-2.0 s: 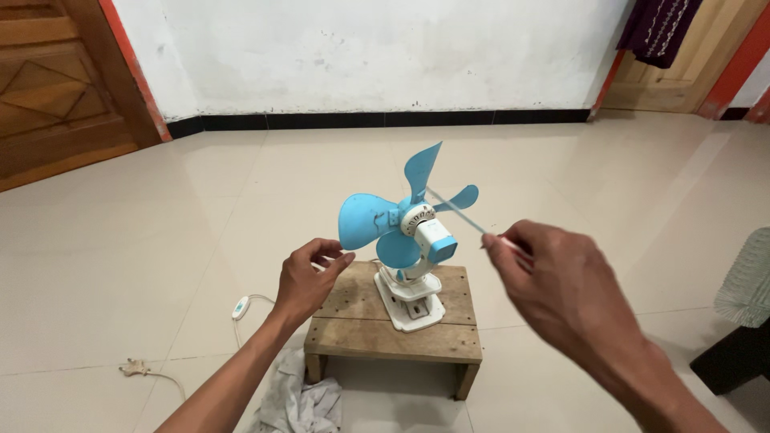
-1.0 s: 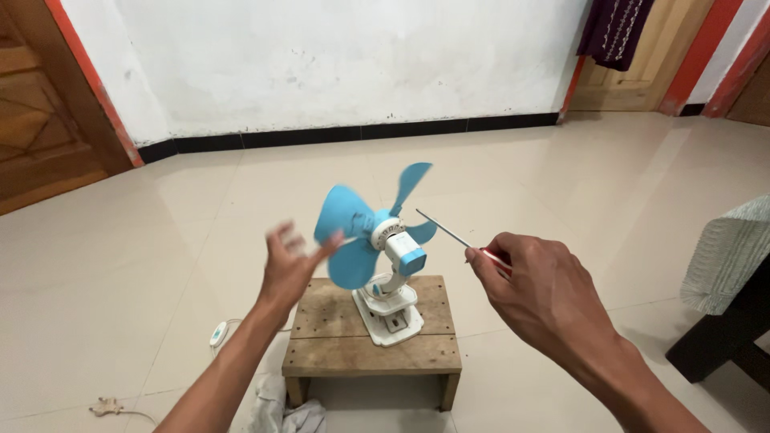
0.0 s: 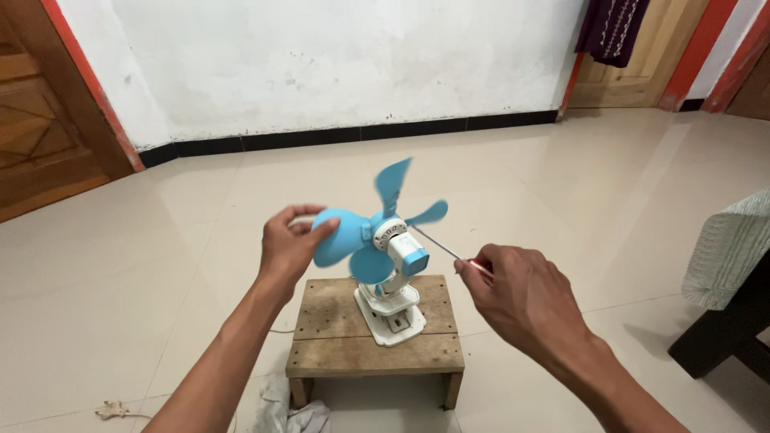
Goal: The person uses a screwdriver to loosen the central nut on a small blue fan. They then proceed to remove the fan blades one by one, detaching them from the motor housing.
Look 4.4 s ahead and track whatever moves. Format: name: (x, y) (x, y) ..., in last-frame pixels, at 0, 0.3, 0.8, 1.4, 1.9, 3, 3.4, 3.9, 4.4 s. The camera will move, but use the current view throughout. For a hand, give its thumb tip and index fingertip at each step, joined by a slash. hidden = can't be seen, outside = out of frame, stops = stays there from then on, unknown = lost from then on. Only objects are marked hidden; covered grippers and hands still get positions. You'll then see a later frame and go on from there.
red-handled screwdriver: (462, 260) (458, 267) (440, 262) (435, 261) (433, 261) (428, 253) (428, 252) (434, 256) (438, 251)
left hand: (337, 223)/(322, 211) (379, 184)/(364, 171) (373, 206)/(370, 195) (378, 214)/(371, 238) (377, 219)/(372, 234) stops
right hand: (461, 265)/(480, 287) (457, 270)/(475, 294) (438, 264)/(453, 291) (433, 260)/(449, 286) (434, 264)/(443, 291) (431, 258)/(452, 285) (427, 253)/(442, 289) (422, 257)/(455, 269) (432, 256)/(457, 260)

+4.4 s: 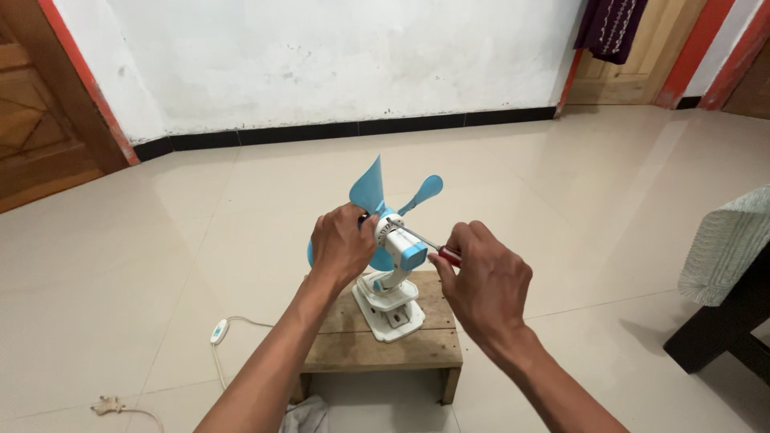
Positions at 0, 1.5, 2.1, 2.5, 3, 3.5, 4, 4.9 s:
right hand: (431, 253)/(456, 257) (431, 262)/(458, 264) (430, 263)/(458, 259) (431, 265)/(458, 263) (433, 267)/(458, 263) (429, 264)/(457, 274) (435, 269)/(457, 263) (436, 257)/(455, 260)

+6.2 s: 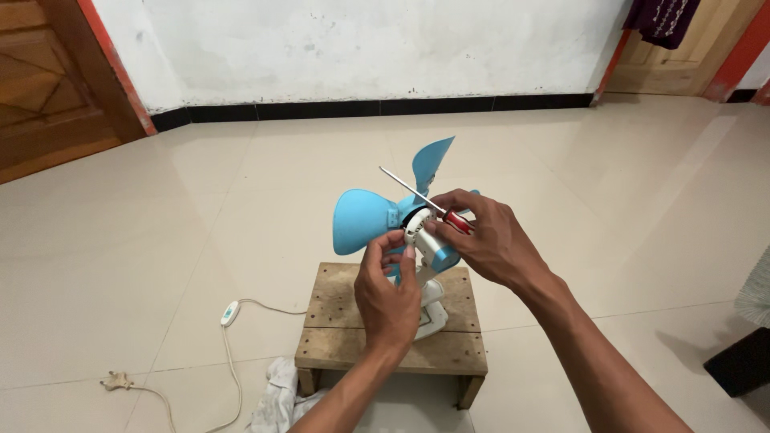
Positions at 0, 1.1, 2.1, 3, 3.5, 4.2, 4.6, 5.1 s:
red-handled screwdriver: (436, 208) (425, 212) (454, 199) (442, 257) (490, 224) (519, 215) (524, 210) (534, 207)
left hand: (411, 247)/(403, 237) (406, 227)/(406, 218) (393, 239)/(396, 221) (316, 298)/(315, 306) (341, 302)/(335, 302) (388, 305)/(376, 287) (479, 242)/(394, 247) (426, 245)/(403, 219)
right hand: (425, 223)/(433, 211) (416, 231)/(431, 220) (447, 227)/(460, 229) (423, 263)/(434, 257) (470, 237)/(476, 249) (498, 221)/(490, 244) (505, 215)/(495, 235) (516, 215)/(507, 239)

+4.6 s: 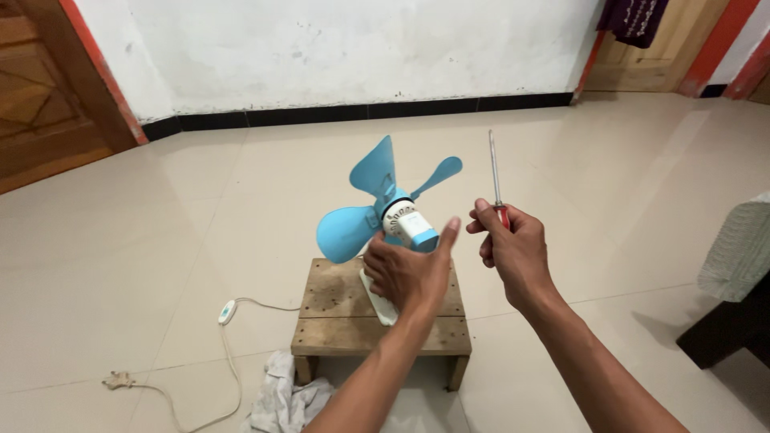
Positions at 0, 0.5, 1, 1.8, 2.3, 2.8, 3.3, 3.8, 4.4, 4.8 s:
small blue and white fan: (396, 225) (406, 219) (416, 227) (418, 224) (420, 224) (417, 228) (414, 230) (412, 225) (424, 216) (421, 217)
red-handled screwdriver: (498, 196) (507, 193) (503, 194) (478, 191) (470, 197) (455, 224) (474, 227) (493, 203) (500, 186) (498, 182)
left hand: (459, 228)/(381, 237) (410, 233)/(389, 210) (391, 239)/(411, 213) (425, 238)/(408, 201) (420, 236)/(404, 207) (412, 240)/(405, 201) (413, 243)/(406, 199) (412, 232)/(404, 203) (436, 219)/(414, 195) (433, 221)/(413, 198)
right hand: (481, 201)/(473, 221) (491, 201)/(485, 224) (466, 215)/(480, 214) (443, 221)/(464, 218) (448, 234)/(461, 224) (431, 272)/(455, 260) (456, 242)/(472, 263) (467, 218)/(482, 240) (475, 210)/(509, 240) (473, 208)/(504, 238)

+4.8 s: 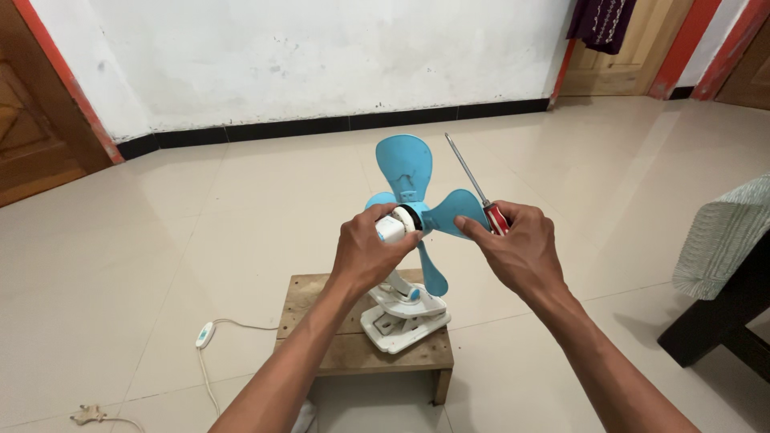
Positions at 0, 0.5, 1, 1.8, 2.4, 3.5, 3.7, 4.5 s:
small blue and white fan: (407, 233) (414, 230) (427, 228) (422, 234) (415, 234) (397, 234) (394, 233) (405, 235)
red-handled screwdriver: (481, 195) (502, 187) (516, 187) (460, 194) (448, 209) (438, 240) (435, 255) (463, 213)
left hand: (419, 236)/(398, 213) (430, 234)/(403, 207) (418, 241)/(394, 211) (387, 230)/(381, 196) (386, 218)/(378, 203) (370, 221)/(365, 209) (365, 221)/(361, 210) (384, 231)/(368, 215)
right hand: (458, 221)/(491, 250) (471, 211)/(500, 237) (486, 208)/(514, 237) (442, 206)/(466, 222) (433, 223)/(452, 216) (418, 279)/(444, 280) (425, 286)/(452, 283) (444, 226)/(455, 233)

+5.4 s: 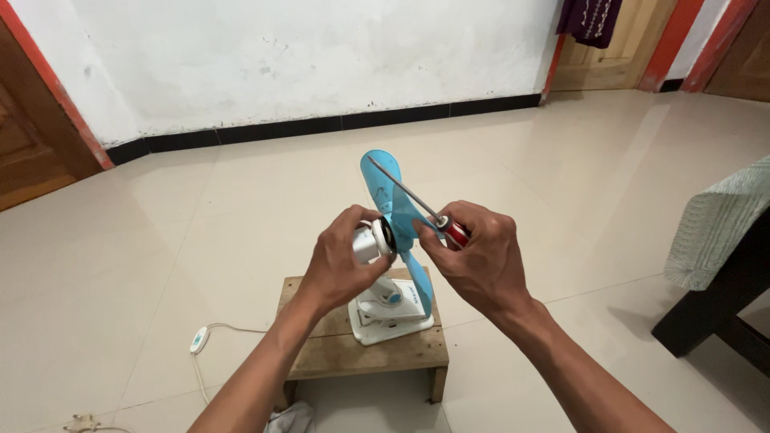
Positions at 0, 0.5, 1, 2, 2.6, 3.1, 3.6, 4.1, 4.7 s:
red-handled screwdriver: (434, 215) (425, 230) (428, 263) (429, 308) (435, 305) (456, 272) (458, 262) (450, 241) (440, 231)
left hand: (396, 254)/(380, 220) (391, 260)/(375, 223) (389, 260)/(371, 226) (382, 260)/(369, 221) (383, 253)/(367, 220) (389, 247)/(370, 216) (384, 243)/(364, 219) (380, 235)/(367, 227) (386, 237)/(358, 231)
right hand: (417, 223)/(440, 240) (416, 236)/(433, 246) (421, 273)/(428, 271) (422, 314)/(430, 296) (426, 311)/(432, 294) (437, 288)/(444, 288) (437, 277)/(441, 273) (428, 249)/(430, 245) (421, 238)/(428, 226)

